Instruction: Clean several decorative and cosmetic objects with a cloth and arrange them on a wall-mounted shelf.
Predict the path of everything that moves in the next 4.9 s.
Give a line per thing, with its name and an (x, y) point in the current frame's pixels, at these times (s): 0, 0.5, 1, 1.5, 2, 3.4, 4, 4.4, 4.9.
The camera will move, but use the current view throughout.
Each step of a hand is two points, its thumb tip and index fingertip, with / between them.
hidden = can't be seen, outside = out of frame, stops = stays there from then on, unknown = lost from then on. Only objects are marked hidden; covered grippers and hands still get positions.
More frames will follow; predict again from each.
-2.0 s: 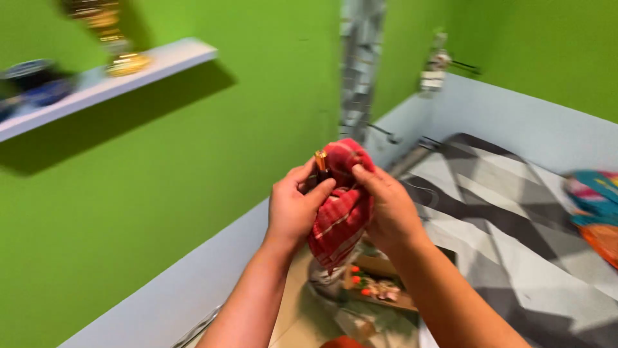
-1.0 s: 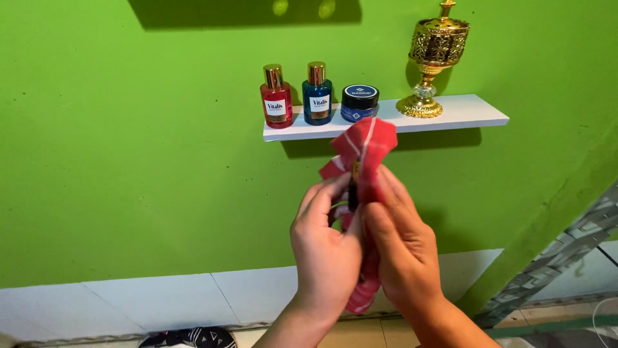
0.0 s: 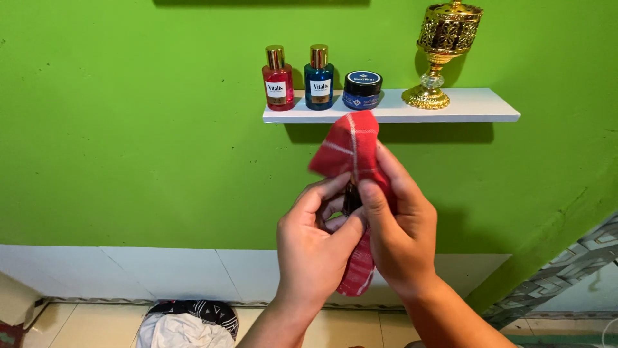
red checked cloth: (355, 169) (382, 158) (383, 173) (400, 204) (389, 237) (355, 230) (367, 226) (373, 221) (370, 231)
small dark bottle with gold cap: (351, 196) (381, 197) (390, 204) (362, 198) (357, 203) (342, 182) (348, 181) (366, 184) (361, 179)
left hand: (361, 210)/(350, 176) (391, 220)/(379, 186) (403, 229)/(390, 187) (370, 213)/(359, 183) (360, 217)/(351, 192) (346, 198)/(350, 173) (343, 191)/(361, 191) (351, 176)/(366, 179) (364, 192)/(369, 168)
right hand: (366, 187)/(377, 143) (405, 188)/(402, 156) (417, 191)/(404, 161) (436, 170)/(410, 146) (392, 174)/(375, 166) (365, 220)/(364, 195) (366, 231)/(359, 221) (395, 188)/(402, 173) (383, 213)/(387, 199)

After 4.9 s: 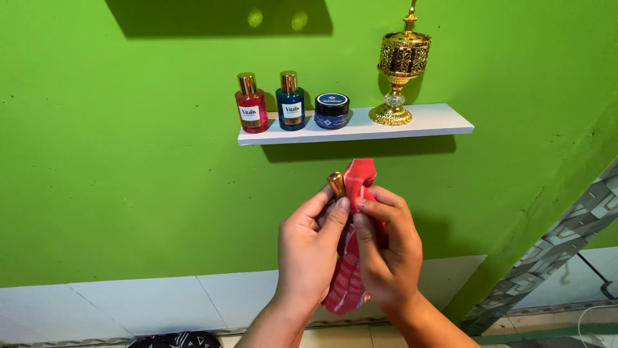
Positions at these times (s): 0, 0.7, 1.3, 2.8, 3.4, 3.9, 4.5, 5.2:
red checked cloth: (350, 237) (362, 234) (363, 232) (365, 266) (368, 224) (376, 227) (375, 232) (378, 237)
small dark bottle with gold cap: (338, 189) (342, 192) (351, 188) (350, 198) (346, 188) (341, 196) (347, 206) (344, 208)
left hand: (341, 200)/(344, 178) (351, 205)/(346, 190) (353, 207)/(349, 184) (347, 216)/(353, 196) (349, 215)/(350, 186) (332, 211)/(340, 189) (333, 215)/(344, 192) (332, 219)/(347, 205)
right hand: (360, 219)/(363, 205) (369, 220)/(365, 197) (374, 210)/(373, 186) (368, 198)/(353, 188) (366, 237)/(373, 211) (391, 197)/(390, 179) (389, 202)/(388, 184) (395, 209)/(397, 191)

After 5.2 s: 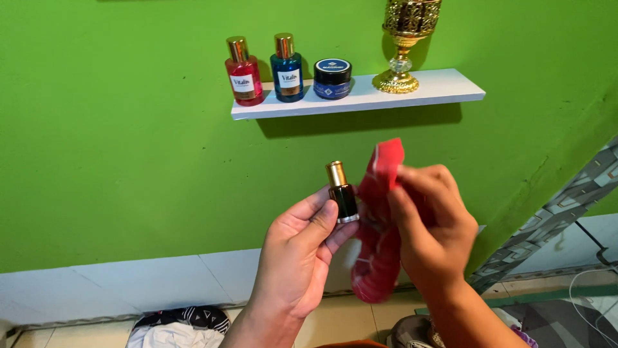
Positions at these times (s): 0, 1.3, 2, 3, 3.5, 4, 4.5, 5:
red checked cloth: (379, 222) (378, 233) (376, 235) (373, 258) (356, 285) (288, 262) (314, 228) (345, 206)
small dark bottle with gold cap: (342, 192) (340, 194) (345, 201) (352, 211) (323, 203) (265, 201) (301, 178) (323, 161)
left hand: (329, 205)/(344, 188) (324, 206)/(342, 187) (331, 213)/(347, 187) (341, 222)/(354, 196) (328, 215)/(321, 190) (272, 212)/(262, 190) (302, 191)/(294, 171) (329, 169)/(317, 150)
right hand: (398, 192)/(399, 172) (392, 214)/(388, 195) (389, 227)/(386, 210) (369, 208)/(366, 192) (354, 219)/(329, 214) (289, 251)/(287, 242) (442, 130)/(456, 113) (349, 96)/(384, 45)

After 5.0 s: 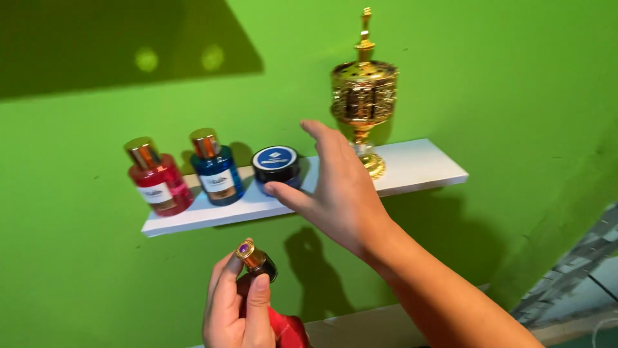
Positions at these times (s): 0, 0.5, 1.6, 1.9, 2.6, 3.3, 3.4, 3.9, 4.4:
red checked cloth: (288, 329) (257, 342) (129, 326) (152, 312) (133, 302) (129, 325) (130, 324) (134, 324) (136, 299)
small dark bottle with gold cap: (257, 262) (235, 260) (228, 199) (238, 195) (223, 188) (167, 195) (167, 195) (182, 193) (172, 196)
blue jar with black lid: (276, 170) (302, 163) stops
teal Vitalis perfume bottle: (216, 172) (216, 172) (216, 172) (215, 171) (213, 166) (195, 167) stops
left hand: (265, 274)/(249, 247) (242, 276)/(226, 247) (168, 212)/(157, 190) (172, 215)/(169, 199) (170, 207)/(169, 196) (156, 229)/(155, 202) (158, 233)/(156, 207) (164, 235)/(162, 207) (171, 203)/(179, 181)
right hand: (274, 187)/(310, 122) (284, 180)/(316, 122) (225, 208)/(230, 193) (212, 202)/(248, 166) (205, 196)/(243, 200) (166, 200)/(175, 172) (167, 201)/(182, 167) (187, 215)/(203, 187) (210, 197)/(232, 160)

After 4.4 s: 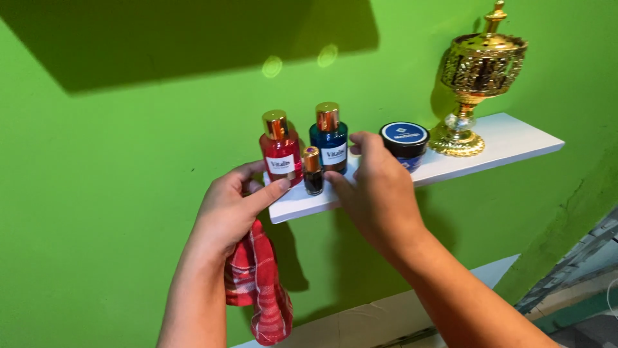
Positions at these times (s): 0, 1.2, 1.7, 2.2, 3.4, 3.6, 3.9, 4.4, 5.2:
red checked cloth: (259, 282) hidden hidden hidden (326, 323) (334, 318) (329, 318) (334, 313) (334, 311)
small dark bottle with gold cap: (313, 172) (313, 172) (313, 172) (309, 177) (369, 142) (358, 146) stops
blue jar with black lid: (404, 146) (391, 149) (391, 142) (404, 141) stops
right hand: (329, 178)/(355, 140) (383, 168)/(414, 129) (381, 161)/(405, 125) (295, 184)/(323, 167) (366, 152)/(371, 111) (354, 159)/(359, 122) (349, 167)/(366, 123) (358, 183)/(364, 172) (362, 188)/(360, 171)

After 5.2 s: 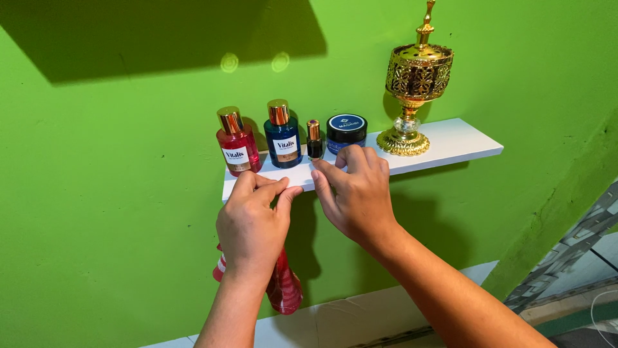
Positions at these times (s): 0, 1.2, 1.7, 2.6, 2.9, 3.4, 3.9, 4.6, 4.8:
red checked cloth: (282, 282) (288, 280) (288, 281) (284, 284) (282, 286) (284, 284) (284, 283) (285, 285) (301, 294)
left hand: (297, 190)/(285, 181) (294, 191)/(283, 182) (295, 192)/(284, 183) (289, 190)/(281, 187) (290, 190)/(280, 192) (291, 189)/(280, 192) (293, 189)/(285, 180) (298, 197)/(287, 186) (314, 209)/(306, 199)
right hand: (316, 176)/(316, 160) (306, 188)/(330, 151) (306, 184)/(335, 151) (284, 188)/(308, 154) (283, 188)/(307, 154) (282, 188)/(305, 154) (302, 178)/(321, 161) (363, 275)/(376, 277) (414, 331)/(429, 338)

